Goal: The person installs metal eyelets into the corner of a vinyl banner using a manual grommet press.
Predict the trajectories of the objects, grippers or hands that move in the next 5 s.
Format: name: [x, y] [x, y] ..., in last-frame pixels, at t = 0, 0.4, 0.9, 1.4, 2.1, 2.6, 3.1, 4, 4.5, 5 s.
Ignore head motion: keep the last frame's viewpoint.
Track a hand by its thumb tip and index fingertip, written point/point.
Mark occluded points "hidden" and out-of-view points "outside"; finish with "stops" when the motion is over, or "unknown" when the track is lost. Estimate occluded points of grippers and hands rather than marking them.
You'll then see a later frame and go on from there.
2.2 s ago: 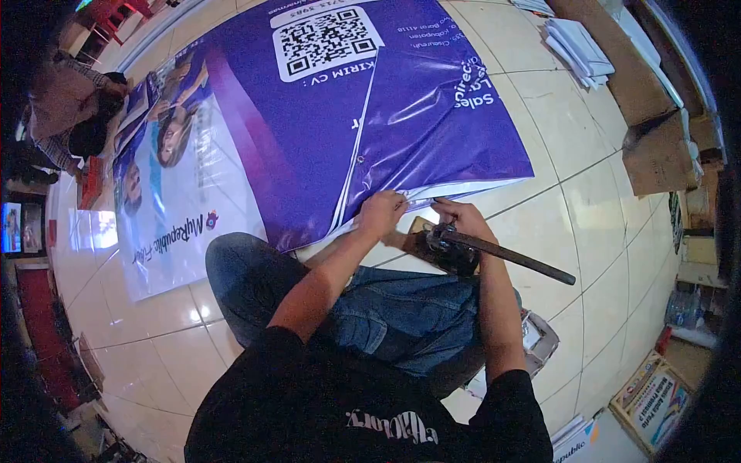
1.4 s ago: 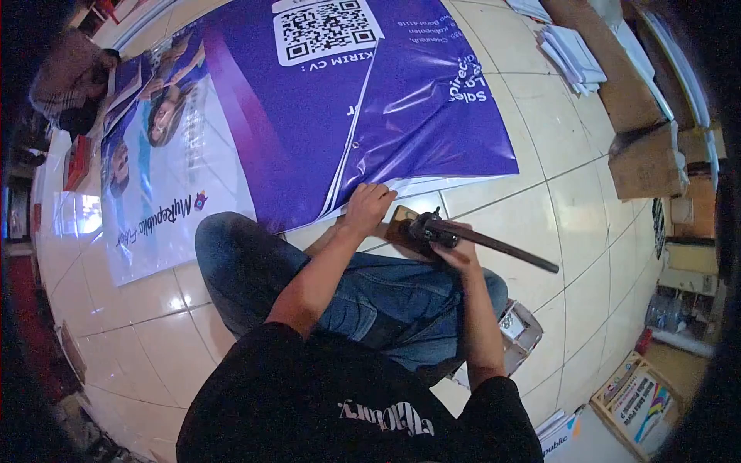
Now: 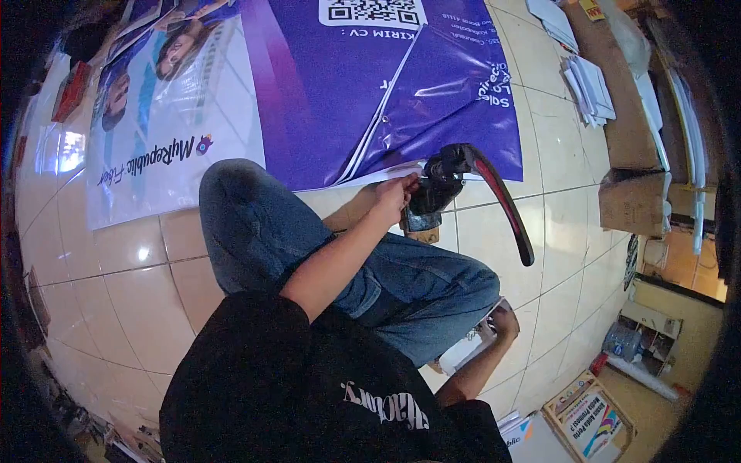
black grommet press with lever: [435, 189] [435, 189] [435, 189] [435, 189] [435, 189] [441, 183] [440, 183] [442, 183] [456, 197] [442, 195]
purple and white vinyl banner: [324, 93] [322, 89] [318, 92] [316, 94] [319, 92] [328, 90] [328, 88] [323, 87] [345, 79] [354, 83]
left hand: [415, 174]/[414, 177] [412, 177]/[414, 179] [416, 175]/[417, 175] [417, 176]/[417, 183] [414, 177]/[415, 181] [414, 177]/[416, 180] [414, 178]/[415, 178] [528, 195]/[530, 162] [424, 166]/[428, 149] [407, 186]/[421, 169]
right hand: [491, 309]/[490, 311] [492, 304]/[496, 303] [515, 292]/[514, 293] [439, 169]/[435, 163] [457, 173]/[457, 167] [487, 224]/[490, 211] [480, 227]/[481, 216] [546, 281]/[549, 267] [510, 223]/[498, 212] [446, 213]/[448, 195]

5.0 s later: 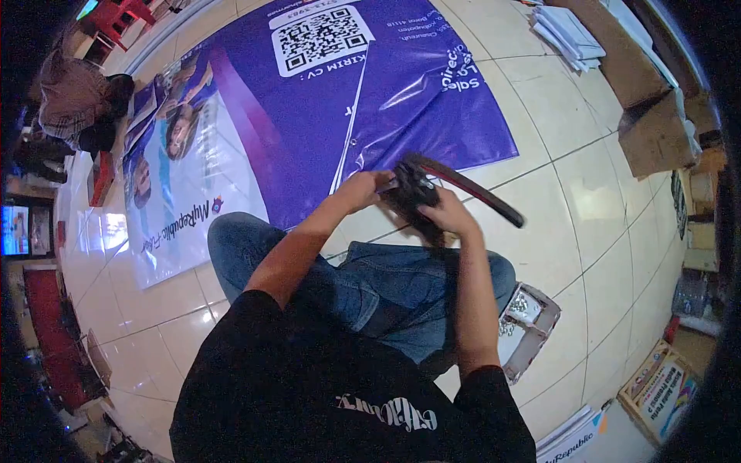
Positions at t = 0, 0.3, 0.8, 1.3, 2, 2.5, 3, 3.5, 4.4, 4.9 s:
black grommet press with lever: [415, 194] [453, 221] [453, 221] [456, 221] [456, 221] [456, 221] [456, 221] [442, 222] [408, 178] [407, 176]
purple and white vinyl banner: [307, 122] [310, 123] [308, 123] [311, 123] [310, 126] [311, 126] [307, 126] [304, 126] [294, 129] [302, 125]
left hand: [381, 196]/[392, 177] [401, 182]/[407, 171] [398, 95]/[397, 103] [381, 164]/[382, 160] [378, 187]/[383, 179] [390, 186]/[384, 182] [379, 186]/[379, 188] [383, 178]/[381, 178] [380, 175]/[376, 175] [392, 181]/[384, 178]
right hand: [421, 211]/[421, 193] [461, 233]/[461, 212] [463, 231]/[460, 216] [515, 330]/[508, 335] [488, 359]/[489, 358] [467, 208]/[462, 202] [447, 217]/[438, 209] [440, 230]/[442, 217] [395, 182]/[402, 179] [397, 180]/[405, 178]

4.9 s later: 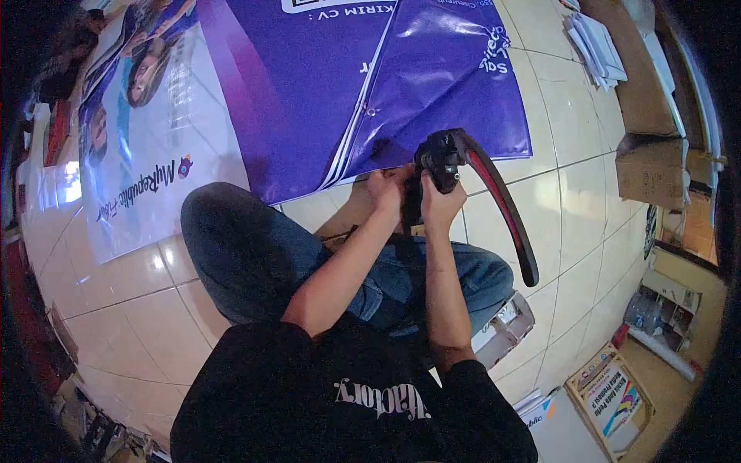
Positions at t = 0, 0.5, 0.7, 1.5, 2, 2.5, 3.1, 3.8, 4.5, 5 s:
purple and white vinyl banner: [310, 79] [301, 84] [297, 84] [292, 84] [289, 88] [285, 92] [287, 88] [298, 84] [286, 86] [286, 86]
left hand: [413, 167]/[401, 159] [406, 165]/[398, 165] [407, 164]/[401, 166] [407, 167]/[403, 175] [407, 163]/[404, 173] [408, 169]/[404, 176] [408, 168]/[407, 175] [407, 168]/[401, 170] [472, 234]/[465, 225] [524, 178]/[530, 139]
right hand: [426, 172]/[432, 169] [521, 297]/[521, 295] [504, 293]/[502, 293] [516, 304]/[516, 301] [453, 157]/[450, 148] [445, 146]/[436, 142] [448, 150]/[441, 145] [490, 233]/[496, 219] [487, 234]/[485, 220] [529, 226]/[540, 214]

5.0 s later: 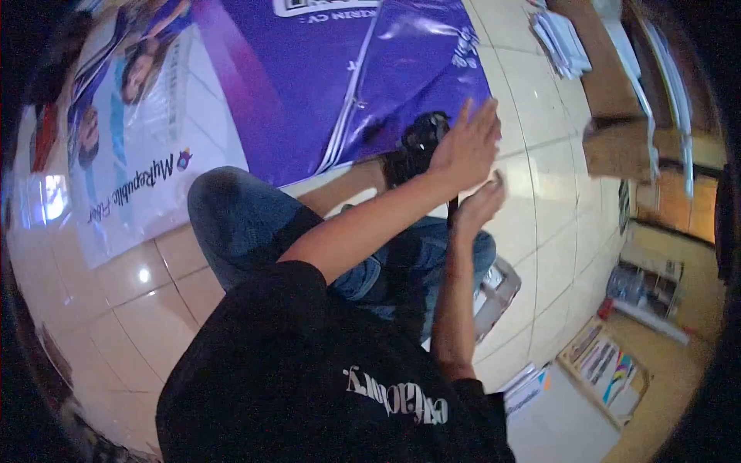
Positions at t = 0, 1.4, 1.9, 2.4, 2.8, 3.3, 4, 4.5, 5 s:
black grommet press with lever: [421, 148] [412, 157] [412, 157] [412, 157] [412, 157] [411, 152] [441, 192] stops
purple and white vinyl banner: [295, 79] [283, 64] [313, 78] [298, 81] [300, 77] [298, 81] [305, 80] [308, 82] [322, 74]
left hand: [496, 146]/[498, 116] [364, 109]/[363, 109] [366, 138]/[368, 128] [361, 155]/[361, 145] [363, 149]/[364, 141] [359, 152]/[361, 142] [362, 161]/[364, 152] [359, 155]/[357, 150] [367, 160]/[362, 152]
right hand: [503, 188]/[512, 179] [475, 292]/[481, 286] [482, 305]/[487, 304] [488, 223]/[490, 224] [413, 146]/[411, 130] [422, 157]/[421, 136] [446, 205]/[446, 183] [449, 213]/[445, 182] [495, 149]/[501, 146]

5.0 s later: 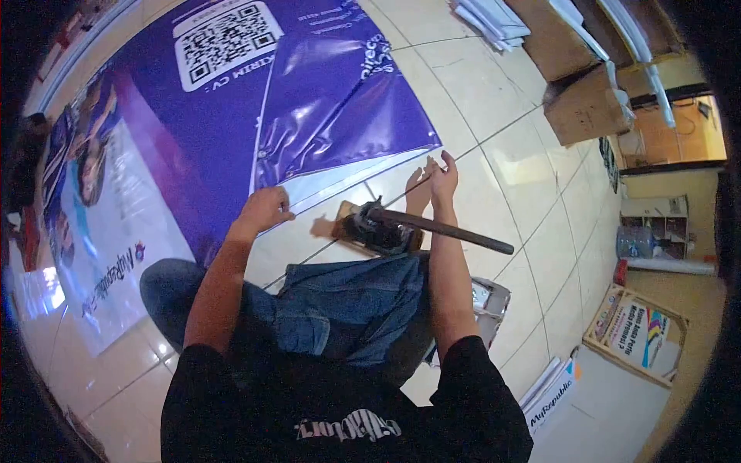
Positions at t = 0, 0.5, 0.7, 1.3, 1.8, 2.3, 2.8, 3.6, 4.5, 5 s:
black grommet press with lever: [380, 228] [380, 228] [380, 228] [380, 228] [380, 228] [380, 228] [380, 228] [369, 226] [330, 199] [329, 191]
purple and white vinyl banner: [220, 145] [217, 147] [216, 148] [217, 145] [217, 147] [216, 152] [219, 144] [215, 152] [206, 157] [205, 159]
left hand: [291, 216]/[284, 210] [296, 219]/[291, 202] [297, 217]/[290, 199] [300, 210]/[294, 195] [305, 210]/[294, 198] [304, 200]/[308, 202] [309, 201]/[309, 201] [297, 188]/[304, 197] [296, 187]/[296, 192] [304, 192]/[301, 189]
right hand: [432, 159]/[440, 152] [444, 124]/[438, 123] [444, 125]/[439, 125] [354, 172]/[350, 178] [357, 163]/[349, 169] [390, 157]/[381, 162] [440, 137]/[436, 143] [403, 240]/[384, 206] [321, 199]/[326, 190] [319, 193]/[327, 188]

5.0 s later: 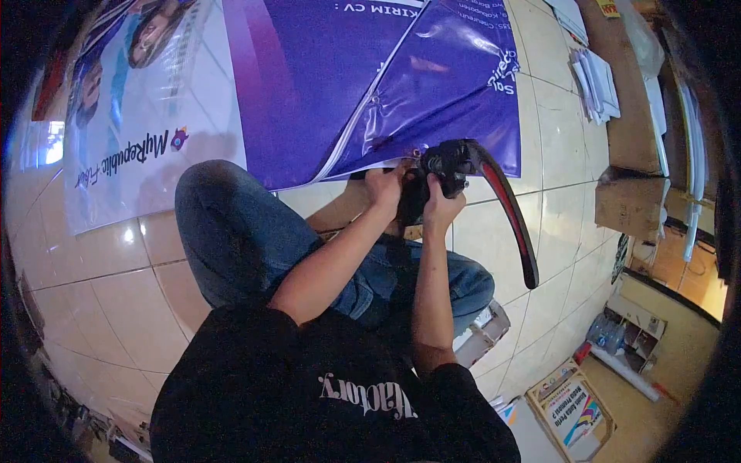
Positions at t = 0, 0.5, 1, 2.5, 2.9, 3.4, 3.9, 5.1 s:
right hand: [430, 175]/[436, 172] [506, 263]/[516, 255] [483, 298]/[483, 299] [474, 319]/[476, 315] [503, 315]/[502, 313] [443, 165]/[445, 149] [438, 147]/[440, 140] [442, 166]/[441, 154]

